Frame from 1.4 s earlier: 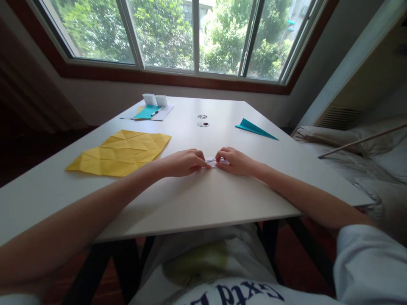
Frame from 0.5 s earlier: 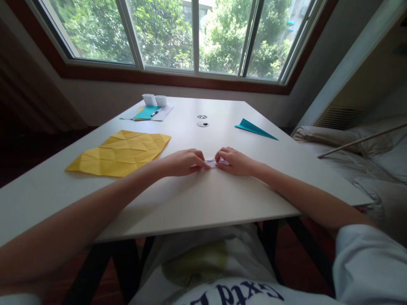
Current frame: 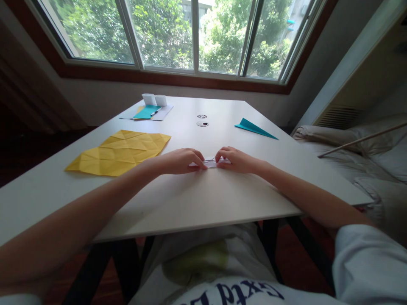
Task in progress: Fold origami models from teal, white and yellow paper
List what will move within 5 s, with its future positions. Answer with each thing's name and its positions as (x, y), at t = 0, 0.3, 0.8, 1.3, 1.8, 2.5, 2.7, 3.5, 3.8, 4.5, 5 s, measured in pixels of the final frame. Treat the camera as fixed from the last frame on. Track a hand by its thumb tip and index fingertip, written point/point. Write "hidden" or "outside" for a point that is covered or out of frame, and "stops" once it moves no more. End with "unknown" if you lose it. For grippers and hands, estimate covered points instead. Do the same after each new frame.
left hand: (199, 168)/(208, 171) (200, 169)/(207, 172) (202, 174)/(211, 171) (208, 176)/(213, 177) (207, 168)/(208, 168) (206, 171)/(205, 172) (206, 171)/(206, 172) (205, 166)/(203, 170) (204, 163)/(209, 166) stops
right hand: (219, 165)/(217, 163) (223, 165)/(218, 164) (225, 159)/(219, 162) (219, 162)/(215, 162) (219, 166)/(215, 166) (218, 169)/(215, 168) (218, 169)/(216, 169) (216, 164)/(215, 166) stops

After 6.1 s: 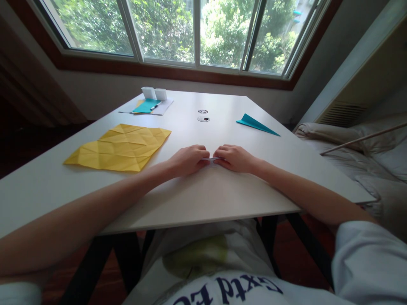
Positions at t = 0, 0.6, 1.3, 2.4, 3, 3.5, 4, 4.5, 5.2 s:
white folded origami paper: (212, 161) (210, 148) (208, 149) (211, 152) (207, 154) (208, 153) (211, 154) (213, 168) (214, 168)
left hand: (207, 161)/(205, 163) (203, 150)/(201, 153) (210, 150)/(206, 152) (215, 152)/(218, 150) (214, 151)/(215, 150) (213, 153)/(212, 151) (215, 148)/(215, 153) (208, 159)/(206, 137) (206, 168)/(210, 167)
right hand: (216, 161)/(216, 160) (220, 151)/(217, 150) (216, 154)/(212, 153) (214, 152)/(215, 153) (213, 157)/(213, 157) (213, 155)/(222, 149) (215, 154)/(222, 146) (217, 165)/(213, 159) (223, 173)/(212, 163)

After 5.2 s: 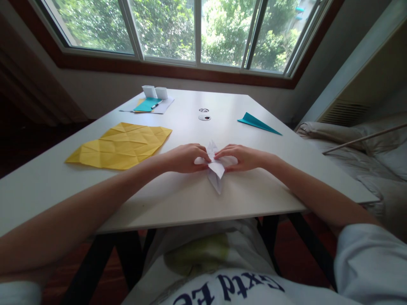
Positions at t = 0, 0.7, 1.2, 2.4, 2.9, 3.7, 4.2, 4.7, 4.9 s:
left hand: (208, 167)/(211, 165) (210, 159)/(215, 151) (214, 160)/(213, 161) (211, 161)/(214, 160) (207, 162)/(214, 160) (208, 161)/(213, 158) (209, 162)/(211, 160) (207, 157)/(210, 158) (209, 155)/(210, 157)
right hand: (224, 172)/(214, 162) (219, 157)/(216, 135) (216, 158)/(214, 151) (217, 161)/(214, 152) (217, 161)/(213, 152) (219, 160)/(214, 152) (221, 160)/(215, 158) (224, 162)/(214, 157) (224, 161)/(214, 155)

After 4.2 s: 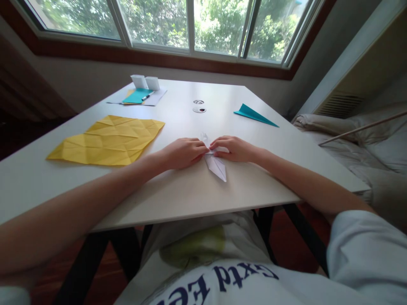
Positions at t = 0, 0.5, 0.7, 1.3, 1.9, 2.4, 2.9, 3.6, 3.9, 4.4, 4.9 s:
white folded origami paper: (213, 159) (212, 158) (214, 156) (213, 138) (213, 156) (211, 165) (210, 165) (213, 165) (213, 166) (214, 166) (215, 162)
left hand: (204, 155)/(206, 153) (202, 150)/(205, 152) (203, 148)/(205, 150) (208, 140)/(208, 141) (203, 151)/(204, 153) (202, 153)/(207, 157) (201, 156)/(207, 158) (203, 164)/(211, 168) (201, 169)/(210, 173) (208, 174)/(211, 170) (210, 159)/(211, 160)
right hand: (216, 154)/(210, 151) (219, 156)/(209, 151) (219, 154)/(208, 148) (213, 138)/(210, 139) (216, 152)/(212, 152) (221, 154)/(214, 156) stops

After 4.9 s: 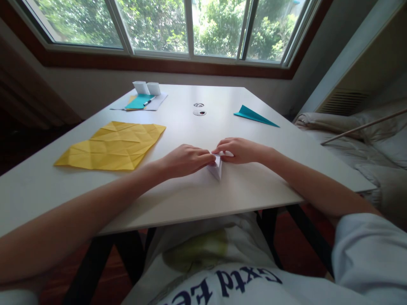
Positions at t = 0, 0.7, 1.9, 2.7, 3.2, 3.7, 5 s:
white folded origami paper: (216, 165) (214, 154) (209, 140) (210, 142) (211, 137) stops
left hand: (210, 162)/(212, 163) (208, 155)/(211, 146) (210, 149)/(206, 148) (210, 156)/(208, 149) (210, 147)/(207, 143) stops
right hand: (221, 158)/(213, 157) (216, 150)/(216, 154) (212, 151)/(214, 154) (212, 155)/(212, 156) (214, 148)/(210, 148) stops

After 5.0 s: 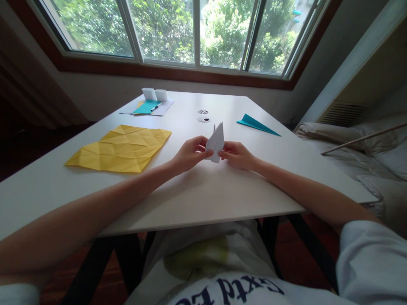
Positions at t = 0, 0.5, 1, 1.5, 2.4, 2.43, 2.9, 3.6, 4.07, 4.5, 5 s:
white folded origami paper: (216, 143) (213, 143) (211, 145) (211, 146) (214, 146) (214, 146) (213, 152) (213, 155) (214, 156) (213, 160) (215, 164)
left hand: (216, 153)/(212, 149) (215, 153)/(208, 139) (216, 155)/(211, 142) (215, 155)/(210, 143) (216, 148)/(210, 151) (216, 148)/(211, 151) (213, 156)/(208, 146) (210, 160)/(205, 156) (210, 159)/(209, 154) (207, 164)/(212, 167) (212, 167)/(212, 168)
right hand: (218, 154)/(216, 153) (218, 152)/(220, 142) (218, 155)/(219, 142) (217, 154)/(216, 150) (217, 154)/(219, 152) (217, 154)/(219, 152) (218, 157)/(220, 158) (219, 160)/(219, 157) (219, 160)/(219, 158) (223, 162)/(218, 164) (223, 166)/(217, 167)

